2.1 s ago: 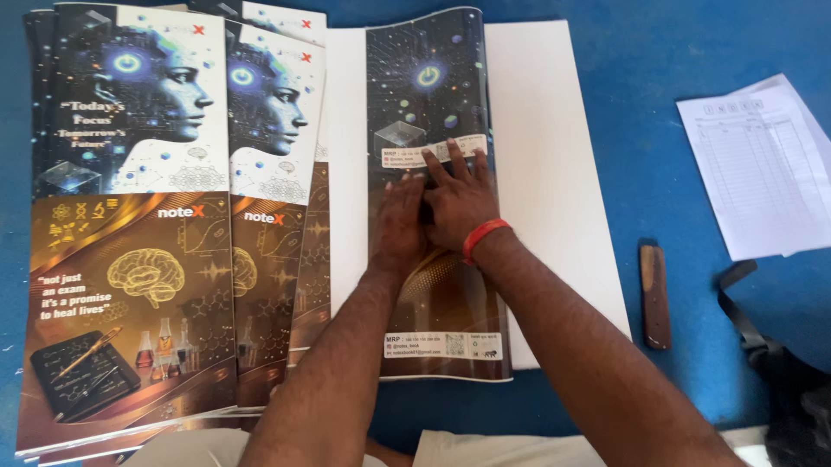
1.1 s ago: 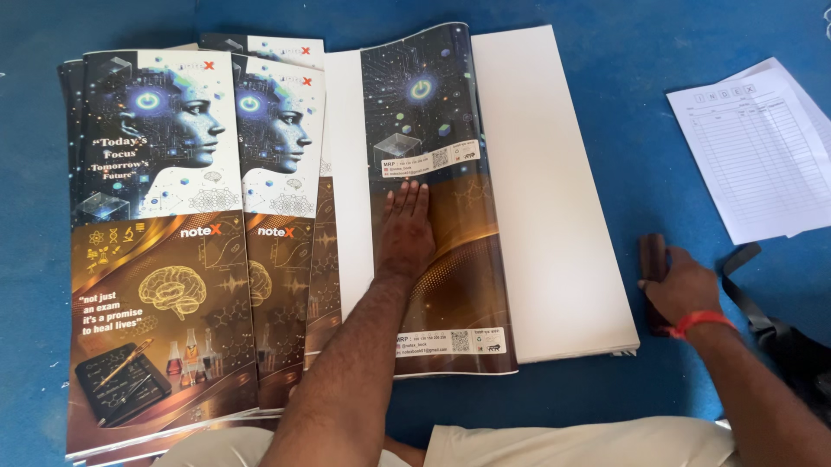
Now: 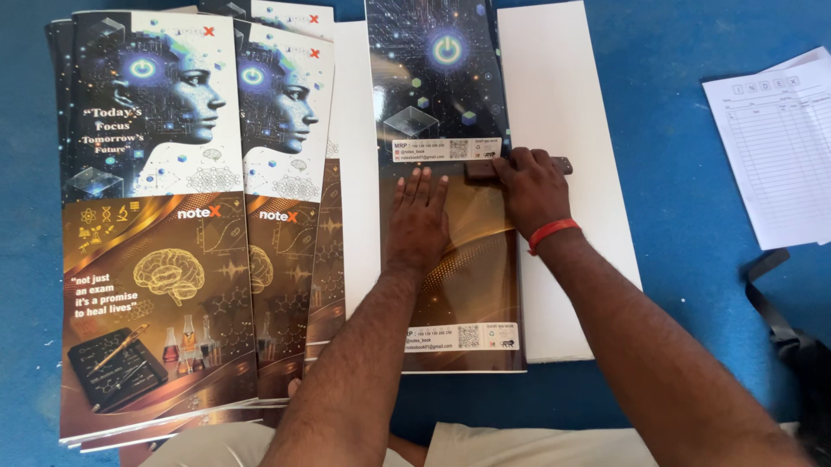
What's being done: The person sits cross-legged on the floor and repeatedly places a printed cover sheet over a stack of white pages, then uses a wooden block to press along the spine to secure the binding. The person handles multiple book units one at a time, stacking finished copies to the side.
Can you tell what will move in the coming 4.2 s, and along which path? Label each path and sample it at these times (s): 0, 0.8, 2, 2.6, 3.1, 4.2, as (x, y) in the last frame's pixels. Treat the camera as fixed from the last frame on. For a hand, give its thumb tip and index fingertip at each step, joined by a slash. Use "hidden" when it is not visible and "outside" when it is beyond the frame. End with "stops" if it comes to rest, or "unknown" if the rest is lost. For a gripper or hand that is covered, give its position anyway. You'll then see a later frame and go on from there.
wooden block: (517, 167) (572, 225) (616, 297) (582, 333) (543, 378) (517, 366)
noteX booklet with printed cover: (444, 182) (443, 183) (438, 181) (440, 175) (443, 173) (434, 197)
left hand: (441, 210)/(442, 177) (440, 208)/(441, 176) (430, 202)/(432, 170) (433, 197)/(433, 166) (428, 200)/(438, 163) (428, 230)/(421, 197)
right hand: (506, 180)/(497, 162) (520, 214)/(506, 202) (541, 270)/(512, 255) (544, 293)/(517, 278) (545, 335)/(514, 313) (523, 314)/(525, 285)

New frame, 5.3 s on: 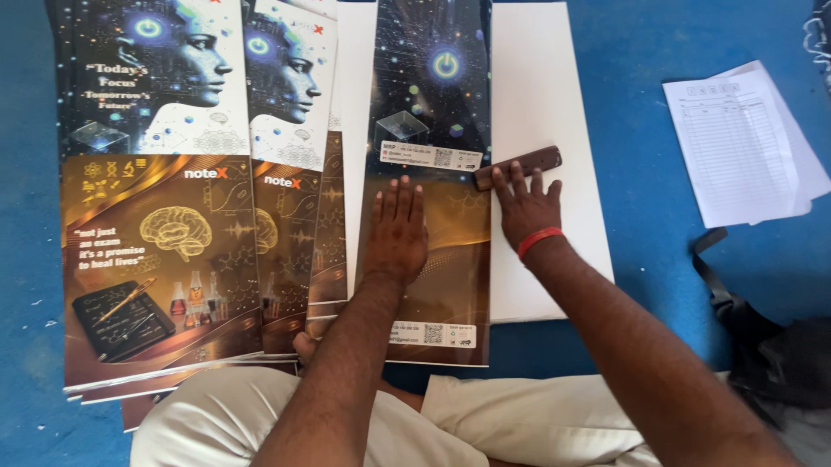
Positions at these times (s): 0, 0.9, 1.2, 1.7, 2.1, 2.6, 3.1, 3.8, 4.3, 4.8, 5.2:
wooden block: (517, 167) (514, 137) (514, 129) (513, 113) (514, 101) (514, 77) (513, 61) (512, 44) (537, 38) (601, 143) (663, 276)
noteX booklet with printed cover: (428, 182) (426, 178) (426, 179) (425, 178) (427, 179) (427, 176) (428, 177) (430, 173) (427, 172) (427, 178) (425, 217)
left hand: (422, 222)/(416, 185) (419, 223)/(413, 187) (419, 224)/(412, 185) (418, 223)/(412, 185) (419, 223)/(411, 184) (419, 222)/(412, 184) (419, 222)/(412, 184) (421, 218)/(413, 183) (419, 216)/(410, 182) (418, 218)/(411, 183) (432, 261)/(428, 228)
right hand: (511, 202)/(497, 167) (514, 177)/(497, 139) (512, 166)/(496, 129) (510, 153)/(494, 115) (512, 140)/(494, 101) (508, 119)/(492, 78) (504, 102)/(491, 61) (506, 82)/(491, 38) (524, 68)/(521, 33) (585, 160)/(568, 142) (594, 280)/(592, 275)

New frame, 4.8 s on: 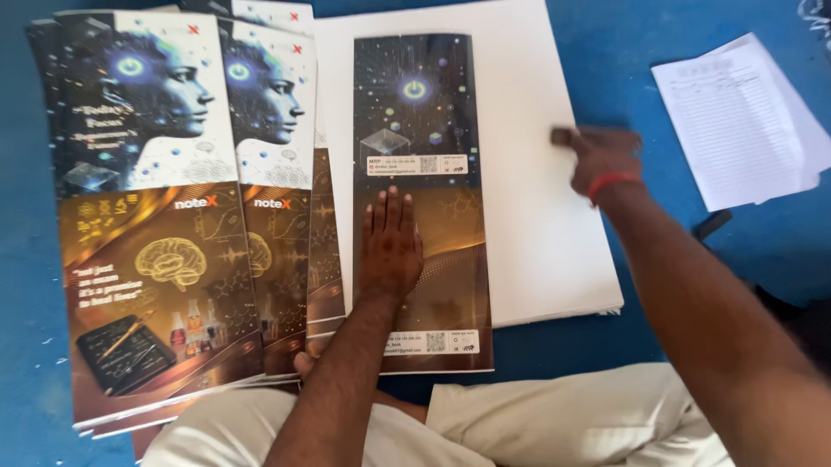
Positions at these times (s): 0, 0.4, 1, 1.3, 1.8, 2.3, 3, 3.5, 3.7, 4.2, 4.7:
wooden block: (595, 137) (668, 260) (700, 224) stops
noteX booklet with printed cover: (419, 191) (420, 229) outside outside (504, 390) outside (466, 266) (456, 240) (451, 231) (485, 202) (311, 70)
left hand: (414, 230)/(405, 197) (432, 272)/(426, 240) outside outside outside (467, 287)/(436, 227) (399, 278)/(395, 245) (403, 276)/(389, 248) (404, 276)/(390, 251) (376, 252)/(382, 248) (404, 255)/(411, 251)
right hand: (582, 155)/(564, 138) (603, 277)/(602, 272) (513, 307)/(515, 283) (503, 319)/(506, 293) (496, 312)/(498, 282) (465, 378)/(464, 326) (514, 303)/(508, 284) (510, 316)/(515, 270) (507, 309)/(512, 276) (535, 308)/(559, 249) (413, 211)/(448, 108)

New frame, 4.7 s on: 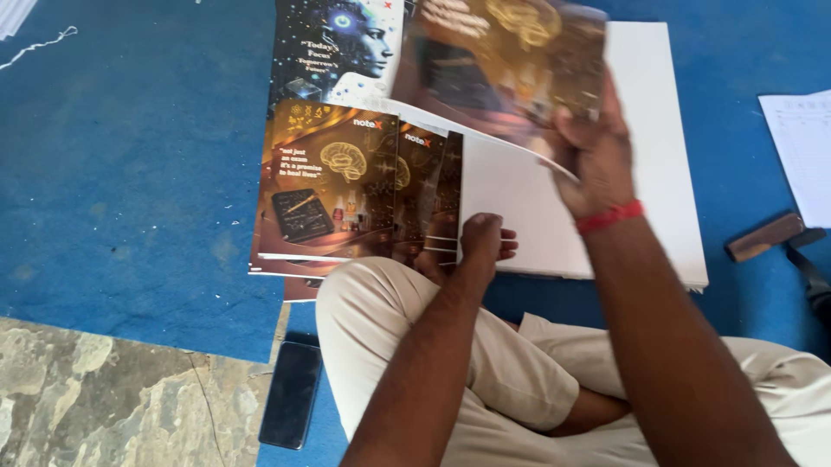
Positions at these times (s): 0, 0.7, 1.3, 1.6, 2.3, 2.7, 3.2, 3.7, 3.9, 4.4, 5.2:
noteX booklet with printed cover: (506, 26) (366, 123) (383, 147) stops
printed cover sheet with white pages: (532, 188) (532, 188) (532, 188) (532, 188) (532, 188) (532, 188) (772, 134) (747, 129) (733, 131) (716, 129) (693, 140)
left hand: (498, 218)/(502, 218) (507, 251)/(500, 239) (508, 262)/(494, 242) (521, 258)/(511, 223) (530, 259)/(500, 212) (530, 258)/(491, 213) (529, 256)/(492, 210) (526, 253)/(489, 206) (525, 252)/(489, 206) (525, 250)/(487, 203) (518, 239)/(480, 203)
right hand: (554, 123)/(586, 62) (408, 221)/(425, 190) (411, 223)/(414, 198) (534, 221)/(526, 206) (681, 259)/(698, 246) (693, 254)/(723, 231) (712, 246)/(731, 235) (711, 247)/(731, 232) (710, 245)/(727, 234) (694, 247)/(727, 239) (704, 241)/(721, 235)

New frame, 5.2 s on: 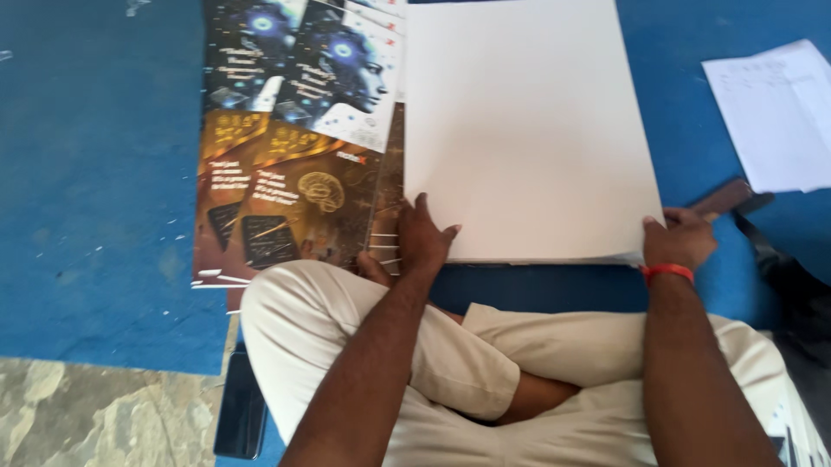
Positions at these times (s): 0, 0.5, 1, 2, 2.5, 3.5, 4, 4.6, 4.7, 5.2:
printed cover sheet with white pages: (526, 127) (529, 130) (519, 132) (532, 128) (536, 133) (522, 113) (514, 131) stops
left hand: (459, 228)/(419, 194) (434, 206)/(405, 181) (452, 216)/(436, 176) (485, 163)/(501, 107) (454, 152)/(441, 138) (534, 138)/(525, 92) (471, 117)/(458, 114) (454, 122)/(443, 125) (452, 125)/(442, 126) (459, 119)/(449, 121)
right hand: (645, 219)/(662, 212) (646, 220)/(664, 208) (592, 209)/(590, 187) (598, 115)/(593, 89) (500, 222)/(490, 212) (520, 93)/(541, 44) (504, 108)/(524, 66) (500, 111)/(519, 71) stops

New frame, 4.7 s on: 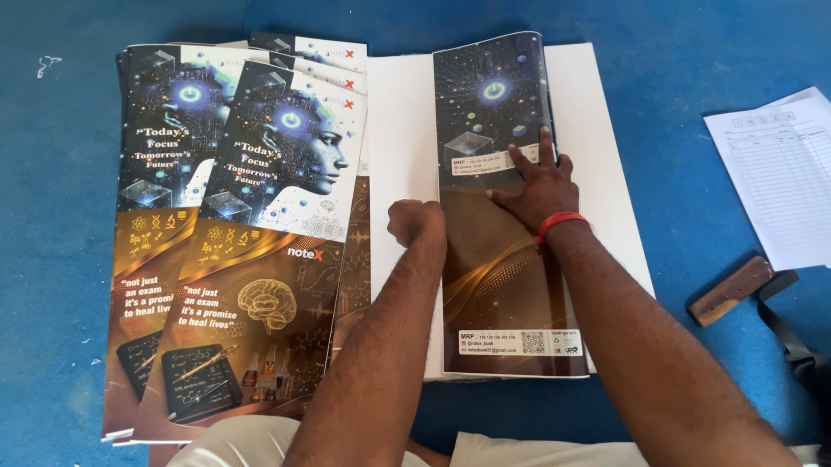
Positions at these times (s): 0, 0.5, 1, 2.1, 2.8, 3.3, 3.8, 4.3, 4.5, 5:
wooden block: (730, 291) (730, 291) (730, 291) (730, 291) (730, 291) (730, 291) (730, 291) (721, 311) (723, 311) (590, 207)
printed cover sheet with white pages: (503, 210) (500, 209) (470, 202) (471, 212) (469, 213) (465, 212) stops
left hand: (433, 209)/(421, 208) (440, 206)/(428, 208) (413, 208)/(394, 205) (401, 214)/(402, 207) (403, 212)/(401, 202) (470, 235)/(448, 188) (444, 225)/(445, 190) (446, 222)/(443, 189) (446, 223)/(444, 189) (445, 223)/(463, 189)
right hand: (489, 199)/(510, 148) (487, 199)/(510, 149) (463, 234)/(476, 155) (464, 254)/(464, 179) (458, 255)/(461, 180) (457, 231)/(458, 177) (571, 225)/(572, 189) (734, 309)/(708, 263) (747, 317)/(718, 271) (599, 215)/(583, 200)

